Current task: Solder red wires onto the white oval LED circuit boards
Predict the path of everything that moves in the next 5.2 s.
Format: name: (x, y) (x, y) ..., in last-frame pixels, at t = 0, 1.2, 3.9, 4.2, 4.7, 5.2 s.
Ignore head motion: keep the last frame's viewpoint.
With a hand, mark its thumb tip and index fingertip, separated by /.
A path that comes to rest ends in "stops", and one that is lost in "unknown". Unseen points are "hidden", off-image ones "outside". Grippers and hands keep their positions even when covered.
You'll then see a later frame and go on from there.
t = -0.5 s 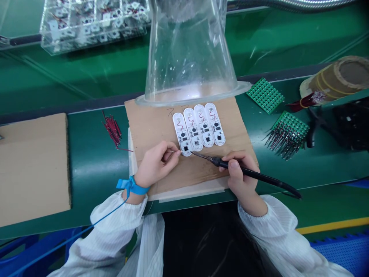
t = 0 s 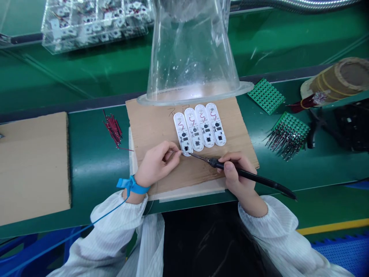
black soldering iron: (235, 169) (277, 161) (273, 173) (256, 156) (232, 151) (245, 155)
green circuit panel with red and black wires: (288, 135) (288, 135) (233, 144) (210, 147) (185, 150) (186, 149)
thin silver solder wire: (173, 152) (140, 153) (120, 149) (139, 156) (150, 170) (172, 143)
left hand: (177, 152)/(176, 154) (138, 154)/(135, 149) (120, 146)/(121, 148) (139, 152)/(144, 146) (183, 136)/(181, 139) (185, 144)/(182, 147)
right hand: (222, 163)/(220, 162) (264, 159)/(257, 150) (241, 160)/(256, 151) (230, 157)/(242, 146) (214, 147)/(215, 141) (229, 149)/(241, 142)

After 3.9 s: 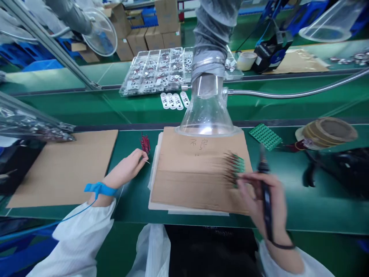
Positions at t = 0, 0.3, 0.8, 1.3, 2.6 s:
black soldering iron: (266, 196) (254, 183) (234, 175) (243, 179) (238, 173)
green circuit panel with red and black wires: (234, 168) (216, 170) (196, 169) stops
thin silver solder wire: (146, 161) (160, 168) (166, 181) (186, 162) (169, 180)
left hand: (148, 158)/(146, 161) (162, 164)/(164, 161) (195, 157)/(193, 160) (196, 164)/(194, 166) (199, 158)/(196, 161)
right hand: (241, 184)/(251, 176) (233, 182)/(242, 172) (219, 170)/(220, 165) (231, 172)/(240, 168) (230, 165)/(230, 171)

